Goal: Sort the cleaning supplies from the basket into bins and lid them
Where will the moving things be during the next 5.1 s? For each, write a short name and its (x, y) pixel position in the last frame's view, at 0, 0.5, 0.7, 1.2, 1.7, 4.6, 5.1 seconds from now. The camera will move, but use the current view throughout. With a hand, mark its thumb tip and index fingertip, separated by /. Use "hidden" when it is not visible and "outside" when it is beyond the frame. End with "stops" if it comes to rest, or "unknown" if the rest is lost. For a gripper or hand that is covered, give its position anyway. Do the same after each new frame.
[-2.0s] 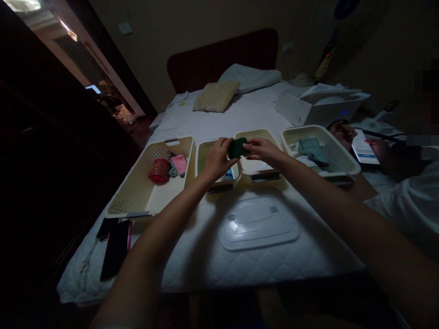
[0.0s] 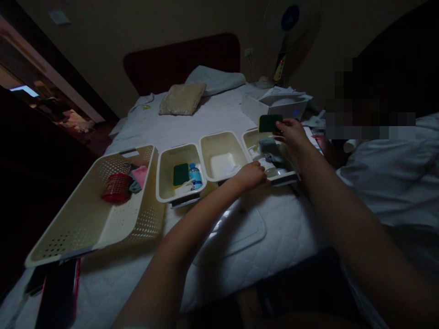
green and yellow scouring sponge: (270, 123) (256, 141) (253, 145) (253, 146) (254, 144) hidden hidden
left hand: (268, 182)/(261, 180) (268, 186)/(261, 183) (268, 186)/(261, 184) (269, 186)/(262, 183) (267, 182)/(265, 182) (122, 216)/(119, 211) (125, 216)/(123, 213)
right hand: (276, 124)/(279, 120) (260, 139)/(261, 137) (256, 142)/(257, 142) (256, 147)/(257, 143) (258, 140)/(260, 134) unknown

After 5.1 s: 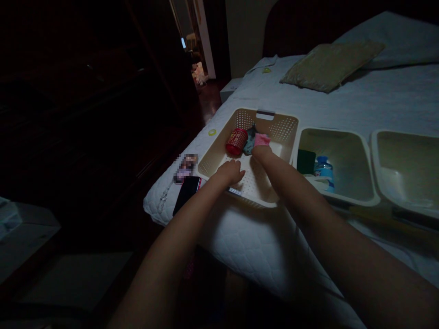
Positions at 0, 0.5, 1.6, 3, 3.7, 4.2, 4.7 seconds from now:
pink cloth with dark trim: hidden (250, 158) (284, 145) (272, 153) (263, 160) (275, 149) (267, 149)
left hand: (244, 171)/(238, 166) (245, 155)/(242, 151) (281, 138)/(277, 140) (262, 134)/(254, 142) (277, 112)/(266, 123) (267, 133)/(266, 129) (270, 117)/(272, 115)

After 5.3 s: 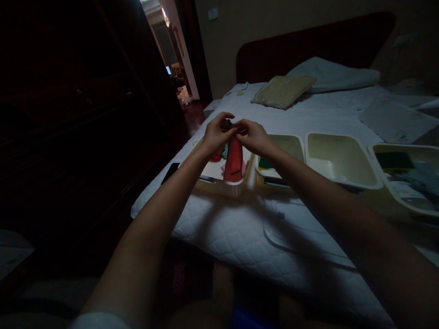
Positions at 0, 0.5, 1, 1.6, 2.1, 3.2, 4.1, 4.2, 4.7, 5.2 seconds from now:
pink cloth with dark trim: (234, 157) (240, 146) (245, 142) (244, 140) (242, 153) (237, 140) (251, 132) (252, 131) (239, 144) (236, 145)
left hand: (238, 130)/(234, 119) (233, 154)/(234, 153) (218, 135)/(215, 135) (210, 120)/(206, 129) (243, 121)/(242, 129) (226, 118)/(226, 118) (243, 127)/(241, 128) (241, 125)/(241, 131) (237, 126)/(234, 126) (231, 123)/(229, 126)
right hand: (236, 135)/(230, 130) (246, 108)/(245, 110) (278, 103)/(275, 108) (285, 98)/(278, 111) (243, 119)/(239, 121) (244, 123)/(246, 124) (249, 111)/(250, 114) (252, 112)/(253, 115) (243, 127)/(244, 133) (240, 140)/(239, 134)

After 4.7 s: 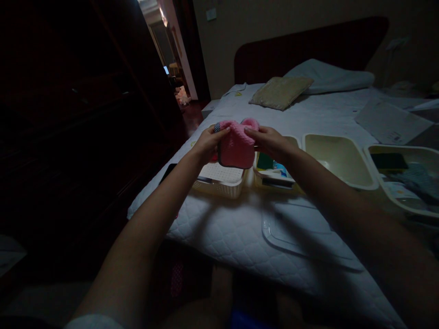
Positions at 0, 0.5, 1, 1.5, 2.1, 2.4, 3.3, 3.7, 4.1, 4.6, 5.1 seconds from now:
pink cloth with dark trim: (237, 144) (234, 146) (244, 140) (239, 142) (243, 150) (247, 155) (237, 142) (238, 146) (238, 148) (241, 147) (243, 152)
left hand: (235, 127)/(232, 127) (229, 124)/(227, 126) (235, 135)/(229, 132) (225, 122)/(217, 129) (231, 140)/(226, 138) (233, 146)/(228, 145) (225, 129)/(225, 134) (231, 147)/(229, 136) (231, 148)/(230, 133) (227, 152)/(227, 142) (228, 152)/(225, 150)
right hand: (241, 128)/(242, 134) (238, 141)/(237, 135) (251, 122)/(256, 124) (251, 121)/(254, 122) (246, 127)/(248, 130) (243, 132)/(250, 138) (240, 145)/(241, 144) (241, 142)/(242, 144) (241, 151)/(240, 144) (246, 155)/(244, 143) (252, 152)/(252, 150)

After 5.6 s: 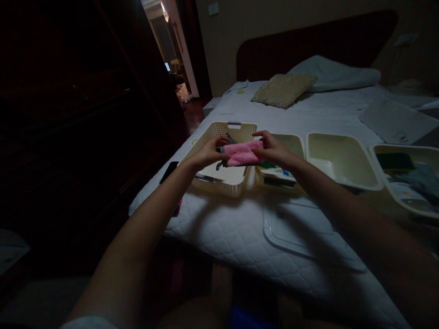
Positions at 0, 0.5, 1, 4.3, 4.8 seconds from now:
pink cloth with dark trim: (242, 154) (243, 152) (264, 147) (278, 154) (278, 154)
left hand: (232, 158)/(230, 145) (243, 158)/(240, 153) (258, 152)/(257, 150) (218, 153)/(219, 149) (211, 156)/(213, 148)
right hand: (250, 150)/(251, 139) (248, 144)/(248, 141) (268, 148)/(271, 139) (242, 142)/(241, 141) (228, 152)/(227, 151)

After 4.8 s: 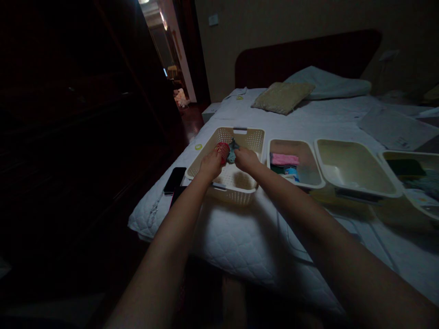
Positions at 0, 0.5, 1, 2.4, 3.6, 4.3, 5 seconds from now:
red container with gold lettering: (222, 152) (220, 153) (219, 153) (243, 140) (243, 152) (247, 156) (244, 150)
left hand: (221, 162)/(221, 154) (214, 164)/(217, 157) (214, 169)/(215, 162) (218, 162)/(219, 161) (248, 167)/(234, 151) (239, 174)/(239, 140) (242, 151)/(237, 143)

